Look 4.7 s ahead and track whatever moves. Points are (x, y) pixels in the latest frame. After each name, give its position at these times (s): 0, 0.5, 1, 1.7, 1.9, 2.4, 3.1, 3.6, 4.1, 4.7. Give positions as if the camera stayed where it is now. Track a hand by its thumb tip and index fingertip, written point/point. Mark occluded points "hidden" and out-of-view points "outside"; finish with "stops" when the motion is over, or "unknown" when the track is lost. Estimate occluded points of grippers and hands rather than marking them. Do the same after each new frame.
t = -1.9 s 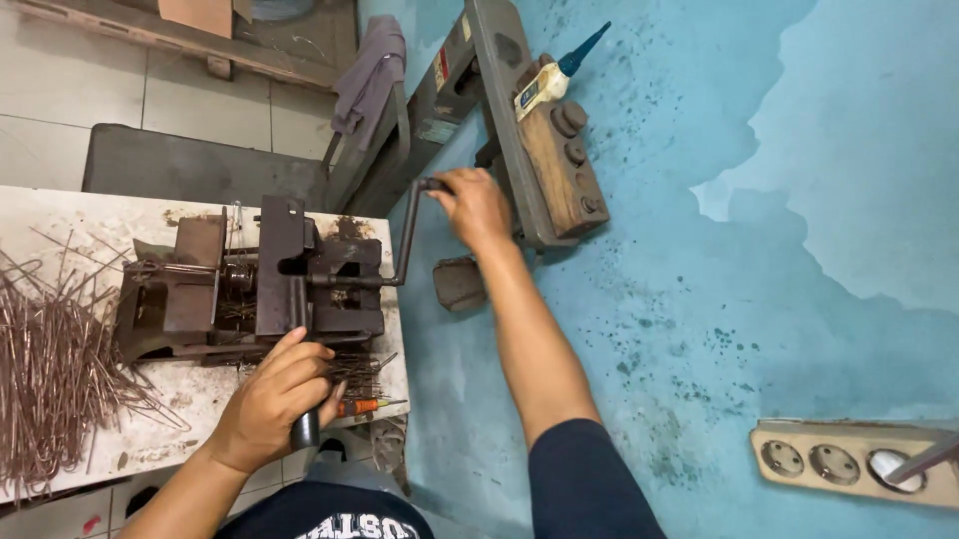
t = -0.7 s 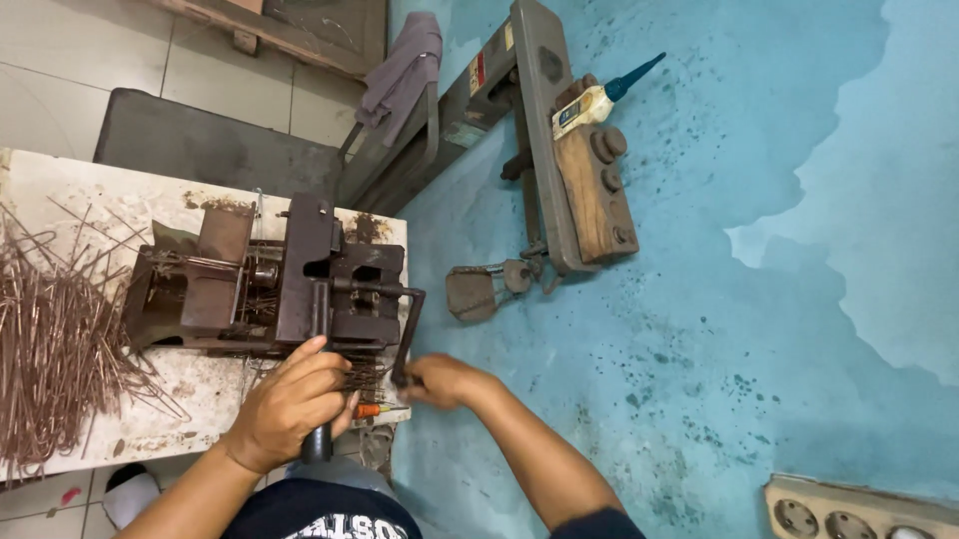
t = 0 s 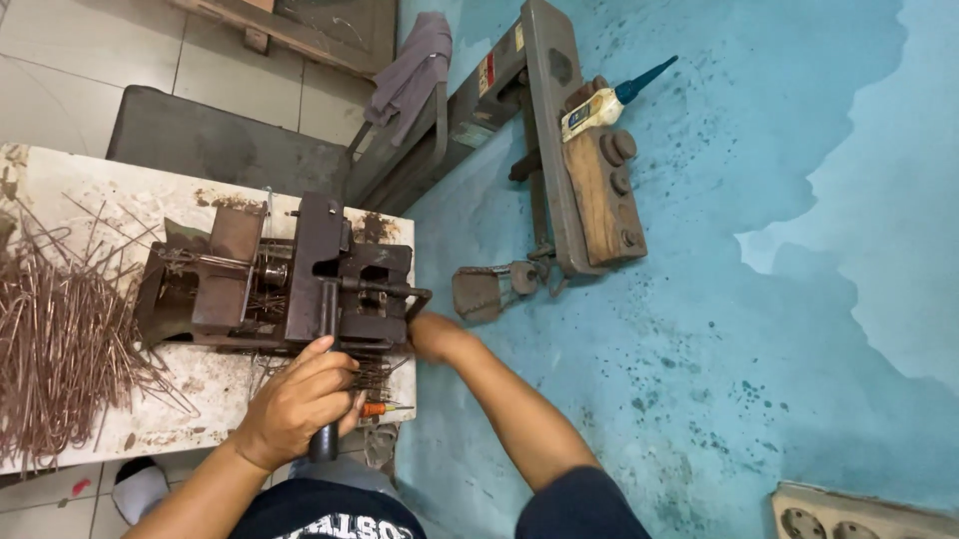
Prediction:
metal crank handle: (418, 307) (453, 245) (438, 348) (507, 300) (560, 359) (578, 483) (509, 412) (499, 402) (408, 349) (408, 349)
hinged metal press lever with black grip: (327, 302) (328, 301) (330, 301) (330, 296) (333, 294) (356, 157) (323, 132) stops
left hand: (364, 398)/(342, 409) (367, 394)/(345, 410) (369, 390)/(345, 407) (372, 392)/(350, 404) (379, 387)/(359, 396) (418, 120)/(376, 147) (325, 226)/(327, 189) (252, 295)/(258, 314) (111, 316)/(140, 288) (16, 466)/(40, 437)
right hand: (400, 350)/(406, 341) (467, 210)/(474, 188) (418, 405)/(425, 395) (500, 274)/(501, 254) (495, 342)/(496, 311) (470, 427)/(469, 407) (448, 410)/(449, 389) (445, 405)/(447, 384) (328, 428)/(330, 405) (77, 335)/(117, 323)

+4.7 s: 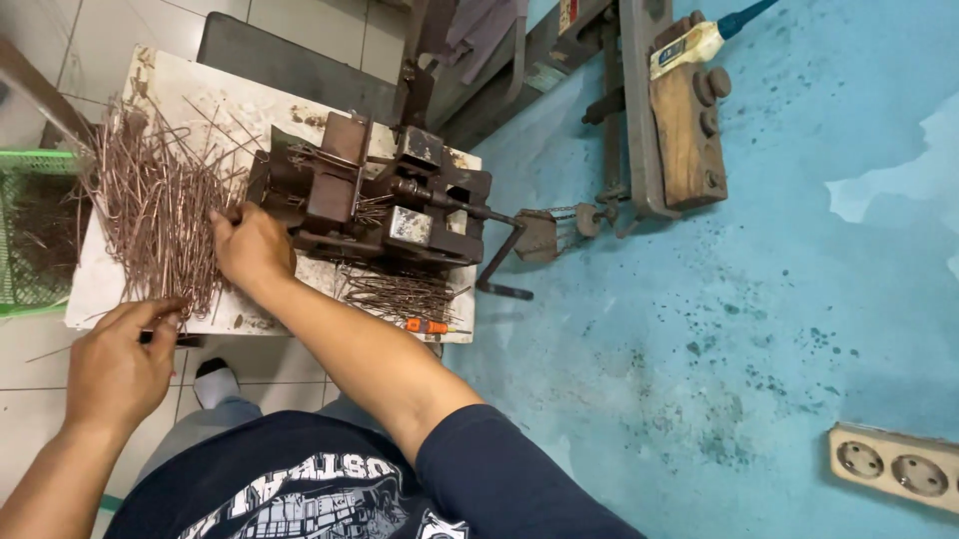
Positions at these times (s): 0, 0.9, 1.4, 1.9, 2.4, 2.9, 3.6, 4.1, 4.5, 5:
thin bent copper wire: hidden hidden hidden hidden (220, 195) (310, 215) (384, 181) (372, 176) (370, 176) (364, 171)
left hand: (166, 323)/(181, 304) (187, 295)/(180, 281) (193, 286)/(189, 284) (194, 194)/(177, 193) (201, 146)/(192, 142) (295, 205)/(299, 194) (363, 212)/(356, 161) (387, 218)/(381, 167) (363, 196)/(351, 222) (358, 185)/(367, 177)
right hand: (213, 217)/(237, 215) (206, 269)/(217, 270) (255, 254)/(245, 268) (217, 253)/(206, 252) (237, 252)/(240, 264) (348, 258)/(344, 254) (440, 190)/(437, 197) (426, 187)/(425, 197) (367, 252)/(374, 252) (515, 243)/(538, 206)

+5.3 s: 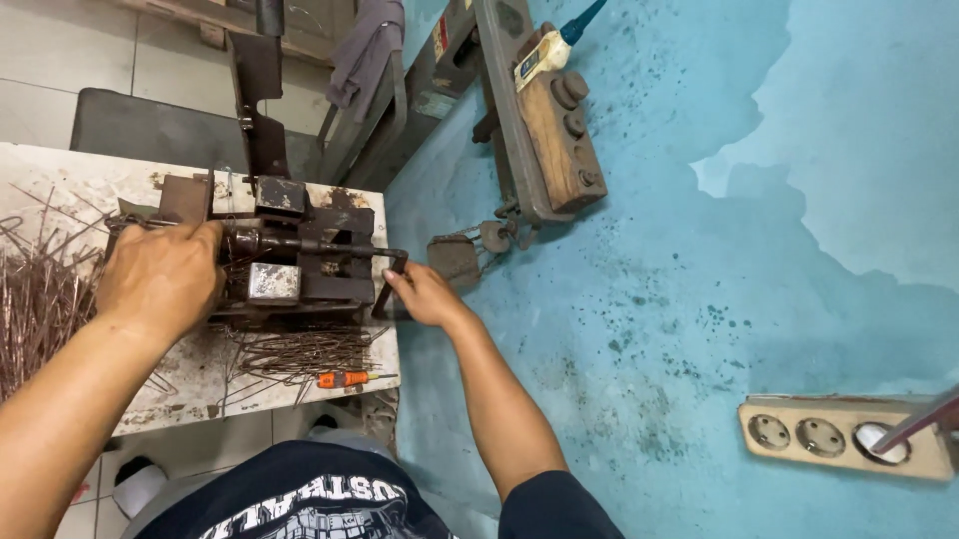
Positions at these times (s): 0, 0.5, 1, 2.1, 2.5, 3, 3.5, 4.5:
metal crank handle: (390, 284) (396, 210) (393, 277) (410, 281) (381, 181) (346, 272) (355, 213) (351, 267)
hinged metal press lever with black grip: (261, 63) (261, 63) (261, 63) (279, 240) (280, 260) (281, 265) stops
thin bent copper wire: (213, 229) (211, 226) hidden (176, 228) stops
left hand: (187, 243)/(213, 234) (210, 271)/(230, 208) (239, 209)/(207, 154) (340, 338)/(310, 340) (322, 352)/(302, 361) (315, 350)/(298, 365) stops
right hand: (386, 272)/(397, 286) (382, 264)/(394, 206) (369, 348)/(378, 301) (419, 363)/(410, 342) (414, 158)/(423, 138) (401, 368)/(398, 351) (375, 218)/(366, 210) (376, 349)/(381, 335)

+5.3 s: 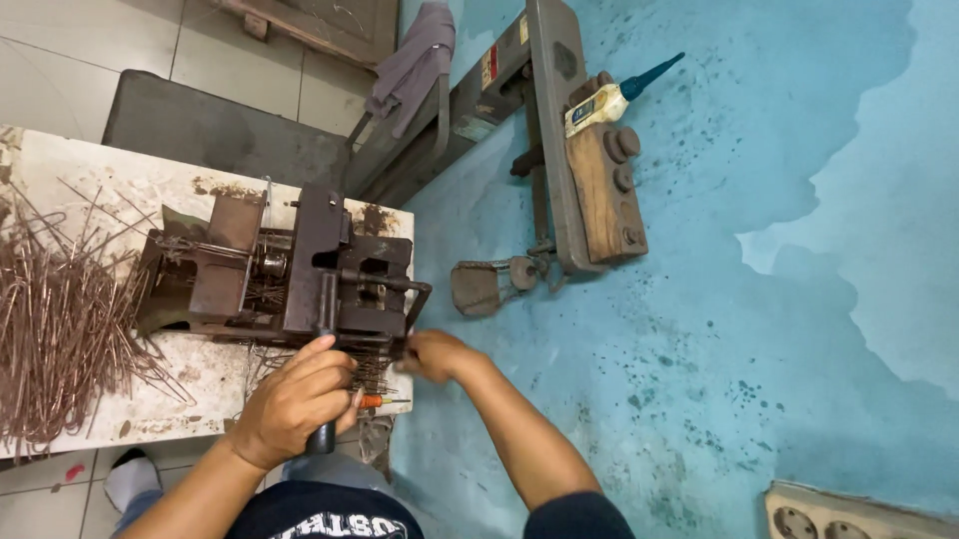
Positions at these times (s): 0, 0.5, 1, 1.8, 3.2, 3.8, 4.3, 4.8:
metal crank handle: (414, 314) (491, 305) (477, 283) (493, 404) (357, 333) stops
hinged metal press lever with black grip: (325, 296) (332, 294) (329, 296) (366, 104) (305, 148) stops
left hand: (360, 399)/(342, 407) (365, 393)/(345, 404) (362, 401)/(345, 405) (404, 96)/(371, 84) (65, 360)/(72, 336) (69, 395)/(58, 371) (74, 358)/(81, 363) (93, 365)/(83, 375)
right hand: (394, 368)/(399, 357) (501, 317)/(501, 292) (494, 266)/(496, 247) (458, 413)/(459, 398) (252, 431)/(255, 421) (134, 395)/(150, 405) (103, 431)/(119, 421) (113, 429)/(115, 430)

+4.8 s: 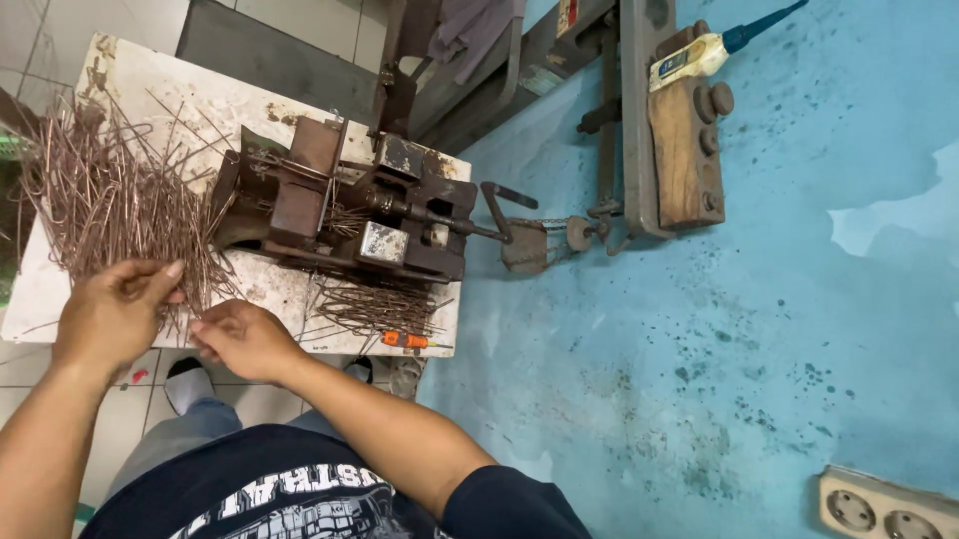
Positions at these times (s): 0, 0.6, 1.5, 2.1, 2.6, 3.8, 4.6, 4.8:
thin bent copper wire: hidden (231, 318) (293, 305) (309, 305) (303, 305) (389, 278) (367, 193) (370, 193)
left hand: (181, 265)/(169, 275) (207, 293)/(193, 294) (252, 321)/(250, 327) (256, 313)/(244, 310) (258, 317)/(249, 307) (334, 249)/(335, 248) (333, 225)/(343, 175) (343, 233)/(349, 178)
right hand: (194, 329)/(195, 331) (248, 329)/(246, 325) (343, 305)/(337, 300) (372, 295)/(374, 285) (400, 305)/(399, 278) (433, 314)/(424, 316) (403, 200)/(401, 205) (402, 204)/(401, 205)

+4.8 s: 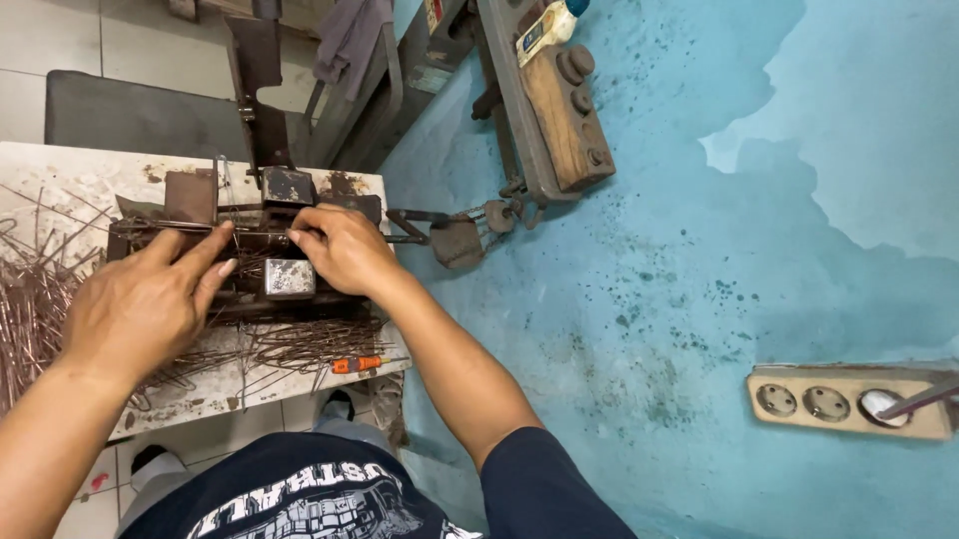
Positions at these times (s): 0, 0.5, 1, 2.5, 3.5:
metal crank handle: (408, 228) (408, 228) (415, 270) (403, 259) (409, 181)
hinged metal press lever with black grip: (258, 51) (258, 51) (258, 51) (276, 13) (286, 248)
thin bent copper wire: (243, 229) (226, 227) (223, 227) hidden (178, 217)
left hand: (232, 275)/(228, 219) (230, 262)/(219, 259) (195, 256)/(221, 220) outside (349, 342)/(332, 350)
right hand: (292, 232)/(295, 232) (212, 338)/(229, 326) (399, 272)/(417, 283) (384, 329)/(390, 282) (437, 144)/(443, 124)

